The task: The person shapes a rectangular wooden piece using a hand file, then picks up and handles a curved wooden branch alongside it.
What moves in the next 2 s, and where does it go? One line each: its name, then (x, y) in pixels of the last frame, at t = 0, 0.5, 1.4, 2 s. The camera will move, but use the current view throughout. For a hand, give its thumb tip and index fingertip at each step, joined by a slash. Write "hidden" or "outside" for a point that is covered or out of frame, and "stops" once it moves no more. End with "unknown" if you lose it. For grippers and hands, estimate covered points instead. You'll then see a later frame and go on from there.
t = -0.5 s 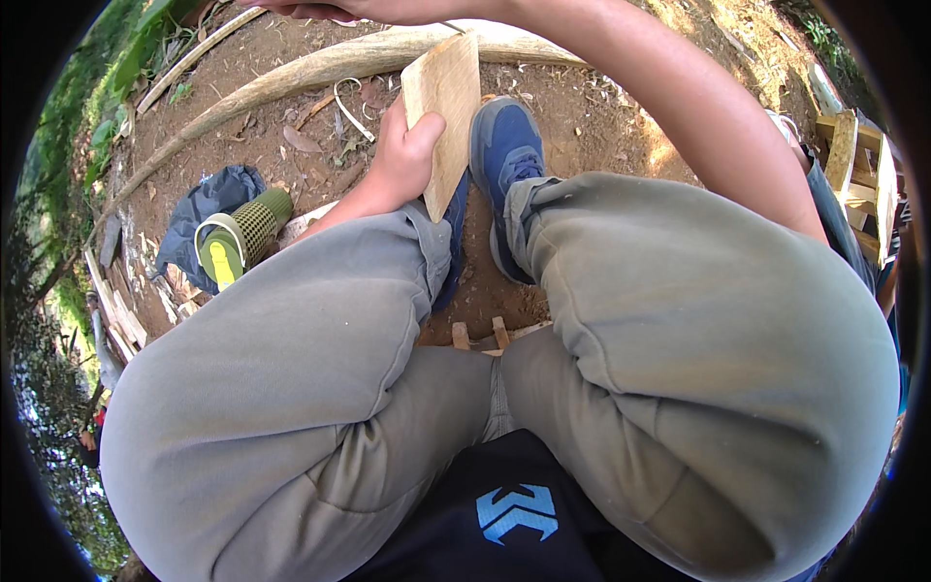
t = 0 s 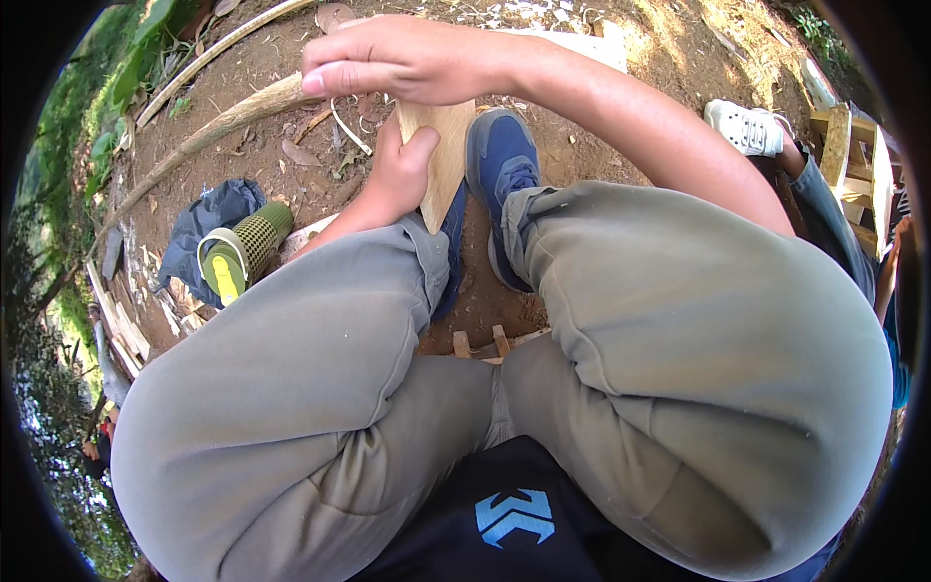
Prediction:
hand file: (413, 29) (389, 15) (380, 58) (375, 83)
right hand: (301, 90)/(314, 93) outside/(329, 8) (282, 49)/(305, 75) (320, 79)/(330, 96)

